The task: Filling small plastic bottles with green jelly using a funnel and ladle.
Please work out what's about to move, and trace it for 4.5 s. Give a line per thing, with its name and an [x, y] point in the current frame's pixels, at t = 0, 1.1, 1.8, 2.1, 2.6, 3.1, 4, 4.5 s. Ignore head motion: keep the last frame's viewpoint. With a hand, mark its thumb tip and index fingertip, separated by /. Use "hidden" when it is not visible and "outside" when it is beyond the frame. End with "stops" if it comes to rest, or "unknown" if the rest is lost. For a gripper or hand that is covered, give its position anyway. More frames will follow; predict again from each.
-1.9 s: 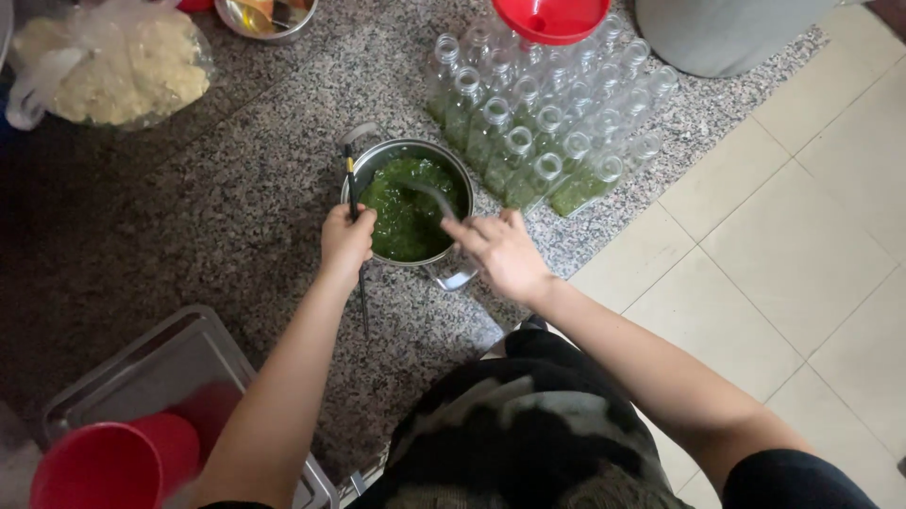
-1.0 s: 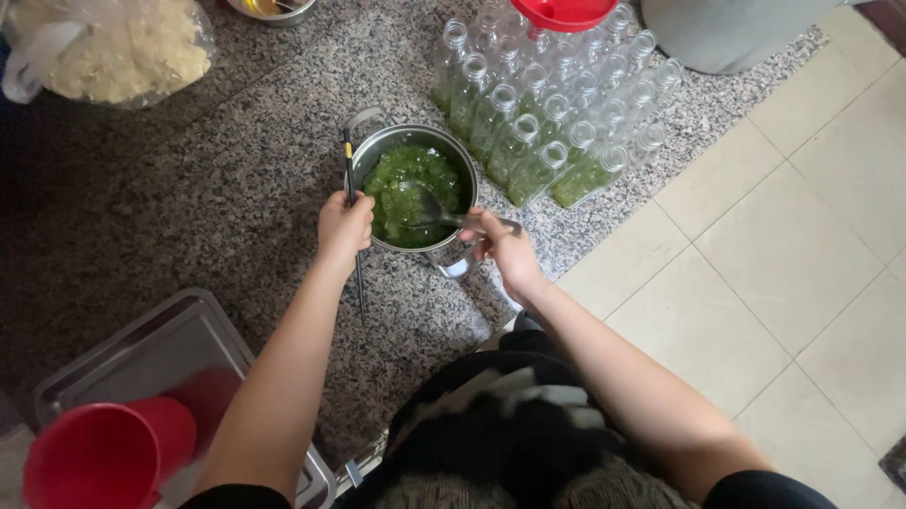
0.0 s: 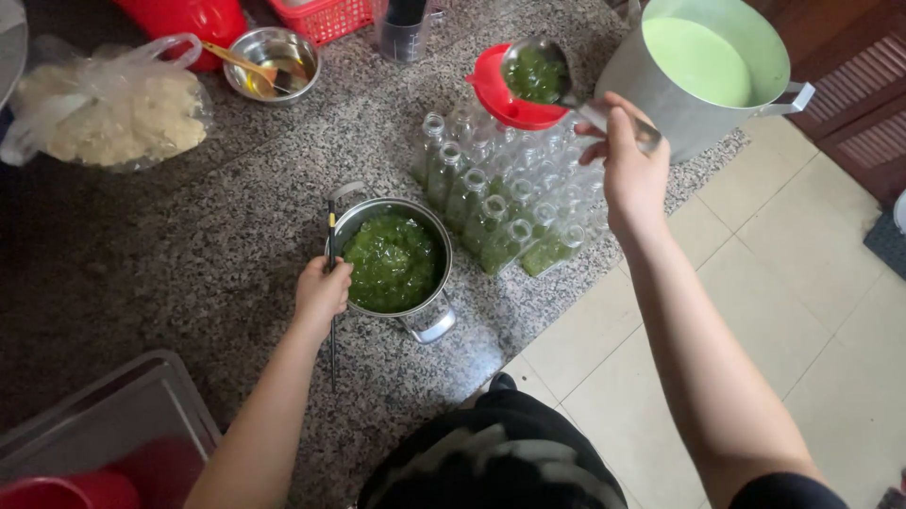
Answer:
metal ladle: [580, 105] [428, 309] [446, 331] stops
black chopstick with yellow band: [333, 294] [399, 274] [619, 38] [604, 19] [572, 41] [568, 46] [618, 24] [716, 2]
red plastic funnel: [512, 91] [512, 91] [512, 91] [523, 97] [524, 98] [533, 97] [541, 88] [528, 53]
left hand: [349, 265]/[341, 262] [384, 232]/[398, 232] [516, 157]/[528, 119] [512, 141]/[514, 135] [510, 150]/[513, 142] [526, 132]/[516, 141] [519, 145]/[522, 133] [505, 105]/[511, 96]
right hand: [615, 111]/[605, 92] [450, 315]/[430, 295] [617, 26]/[610, 42] [598, 11]/[592, 29] [567, 42]/[562, 49] [560, 46]/[568, 57] outside/[628, 12] outside

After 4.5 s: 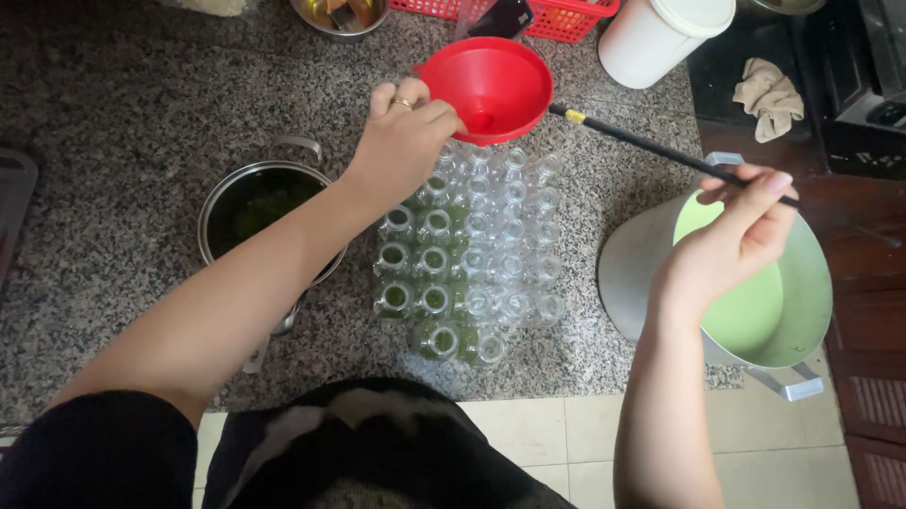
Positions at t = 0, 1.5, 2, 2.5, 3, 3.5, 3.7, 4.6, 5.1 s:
metal ladle: [262, 332] [291, 244] [295, 239] [300, 244] [289, 246] [295, 242] [322, 222] [399, 166] [278, 269]
black chopstick with yellow band: [708, 170] [237, 206] [237, 196] [221, 196] [216, 196] [213, 194] [217, 200] [193, 186] [308, 196]
red plastic funnel: [484, 91] [492, 112] stops
left hand: [447, 132]/[456, 127] [260, 204]/[260, 192] [252, 195]/[258, 190] [241, 186]/[245, 181] [239, 187]/[241, 181] [235, 185]/[238, 181] [238, 182]/[244, 186] [211, 148]/[203, 159] [307, 140]/[307, 149]
right hand: [780, 183]/[738, 177] [273, 287]/[277, 263] [305, 246]/[303, 236] [328, 255]/[323, 244] [299, 246]/[299, 239] [323, 253]/[319, 242] [353, 236]/[351, 221] [389, 223]/[366, 223] [299, 312]/[277, 295]

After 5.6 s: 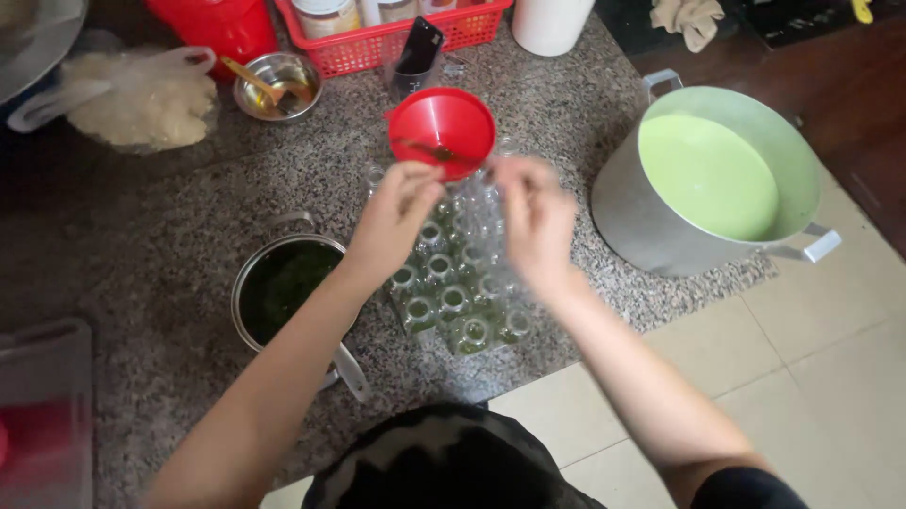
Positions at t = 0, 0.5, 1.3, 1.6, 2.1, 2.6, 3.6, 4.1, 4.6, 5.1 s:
metal ladle: [340, 356] [340, 356] [340, 356] [340, 356] [340, 356] [340, 356] [293, 267] [294, 289] [270, 281] [293, 278]
black chopstick with yellow band: [474, 163] [480, 81] [498, 76] [660, 48] [681, 116] [415, 218] [233, 274] stops
red plastic funnel: [442, 133] [444, 129] [445, 124] [470, 95] [481, 115] stops
left hand: [439, 187]/[431, 167] [433, 177]/[439, 166] [437, 172]/[444, 156] [461, 144]/[467, 131] [469, 157]/[474, 147] [423, 198]/[449, 202] [234, 278]/[233, 273] [232, 275]/[232, 271] stops
right hand: [496, 170]/[486, 180] [470, 80]/[486, 95] [499, 50]/[502, 73] [735, 45]/[700, 47] [717, 113]/[684, 111] [434, 250]/[420, 230] [303, 312]/[303, 282] [301, 333]/[300, 315] [284, 297]/[287, 280] [307, 299]/[303, 284]

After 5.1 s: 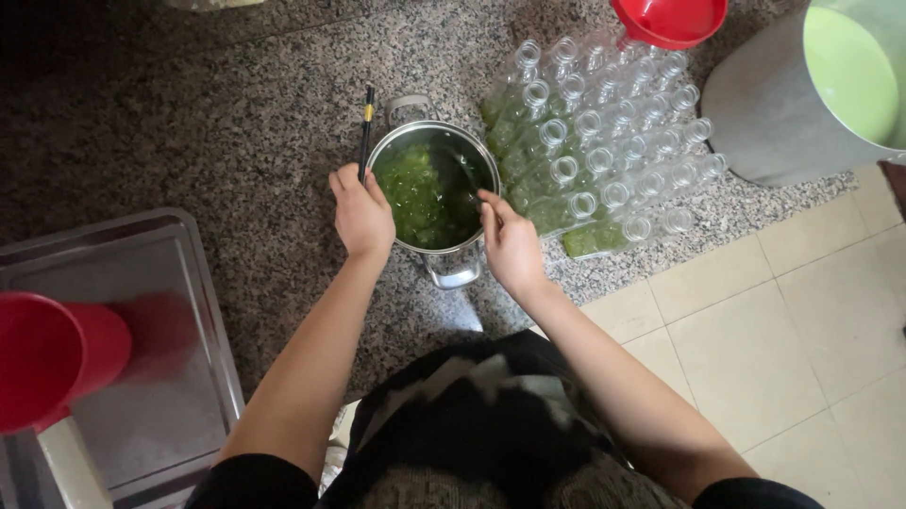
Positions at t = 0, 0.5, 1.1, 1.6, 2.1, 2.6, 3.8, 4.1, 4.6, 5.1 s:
metal ladle: [474, 187] [455, 194] [465, 233] [462, 197] [468, 210] [461, 217] [464, 225] [473, 211] [615, 137] [750, 33]
black chopstick with yellow band: [362, 180] [361, 179] [363, 181] [358, 182] [358, 183] [360, 185] [363, 183] [362, 181] [374, 179] [409, 182]
left hand: [369, 175]/[363, 175] [367, 176]/[364, 176] [366, 177]/[362, 177] [363, 178]/[360, 177] [365, 178]/[360, 178] [361, 177]/[360, 180] [366, 176]/[364, 178] [364, 176]/[362, 178] [377, 186]/[373, 171] [426, 190]/[413, 168]
right hand: [485, 210]/[474, 194] [469, 221]/[458, 209] [494, 215]/[478, 211] [483, 213]/[472, 197] [486, 221]/[474, 209] [501, 217]/[488, 208] [498, 223]/[485, 215] [518, 217]/[504, 208] [697, 158]/[677, 142] [817, 27]/[810, 15]

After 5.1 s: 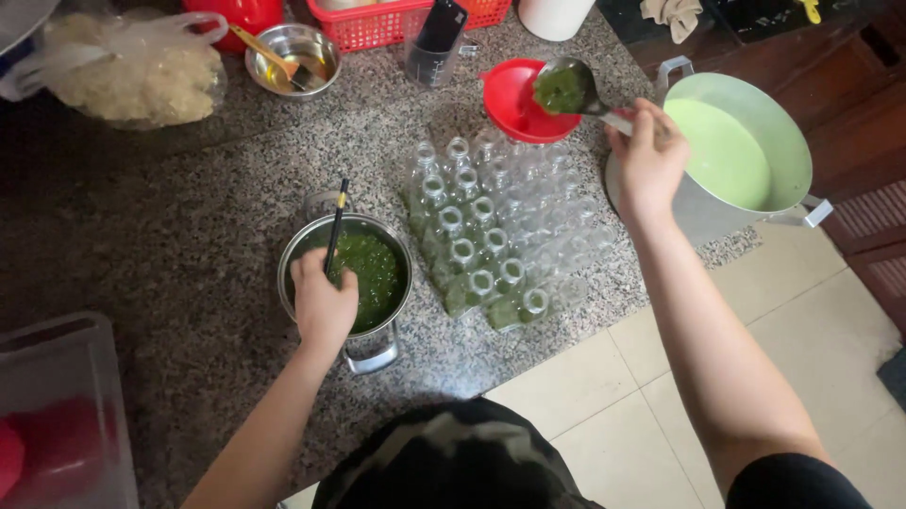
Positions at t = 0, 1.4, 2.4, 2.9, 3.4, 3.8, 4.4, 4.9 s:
metal ladle: [602, 113] [424, 329] stops
black chopstick with yellow band: [327, 269] [547, 232] [591, 69] [615, 50] [581, 87] [579, 89] [788, 67] [645, 137]
red plastic funnel: [529, 102] [529, 102] [548, 110] [547, 109] [546, 106] [550, 105] [571, 107] [570, 119]
left hand: [343, 274]/[330, 255] [525, 194]/[527, 203] [537, 144]/[537, 142] [536, 143]/[536, 142] [537, 140]/[536, 138] [539, 138]/[538, 138] [555, 142]/[559, 136] [538, 161]/[550, 134]
right hand: [642, 106]/[637, 97] [530, 256]/[533, 227] [582, 72]/[599, 90] [610, 41]/[612, 62] [574, 96]/[579, 105] [570, 96]/[581, 116] [853, 75]/[815, 68] [662, 150]/[643, 135]

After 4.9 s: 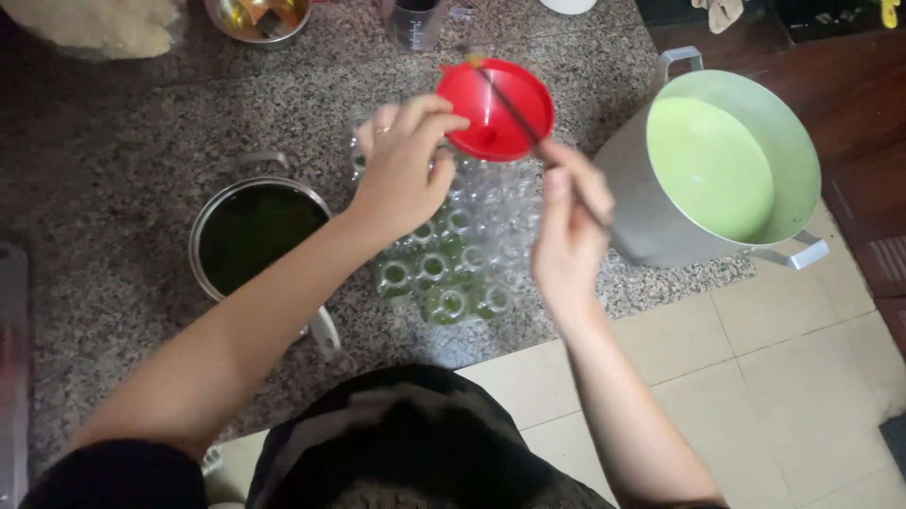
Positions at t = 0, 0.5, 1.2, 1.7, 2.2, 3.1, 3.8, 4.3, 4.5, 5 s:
metal ladle: [317, 314] [299, 285] [300, 281] [301, 277] [347, 214] [374, 154] [264, 315] stops
black chopstick with yellow band: [541, 146] [197, 245] [198, 278] [188, 274] [194, 271] [189, 275] [234, 272] [569, 102] [566, 69] [541, 68]
left hand: [447, 155]/[464, 124] [208, 208]/[206, 217] [210, 246]/[210, 246] [201, 244]/[201, 246] [202, 242]/[206, 249] [196, 238]/[197, 244] [209, 232]/[238, 238] [493, 341]/[514, 301] [737, 399]/[768, 407] [492, 208]/[498, 189]
right hand: [558, 166]/[541, 143] [330, 328]/[296, 310] [298, 281]/[289, 279] [310, 282]/[302, 275] [374, 238]/[363, 218] [378, 240]/[356, 228] [246, 348]/[251, 277] [599, 84]/[581, 90] [571, 44]/[562, 62] [532, 63]/[539, 90]

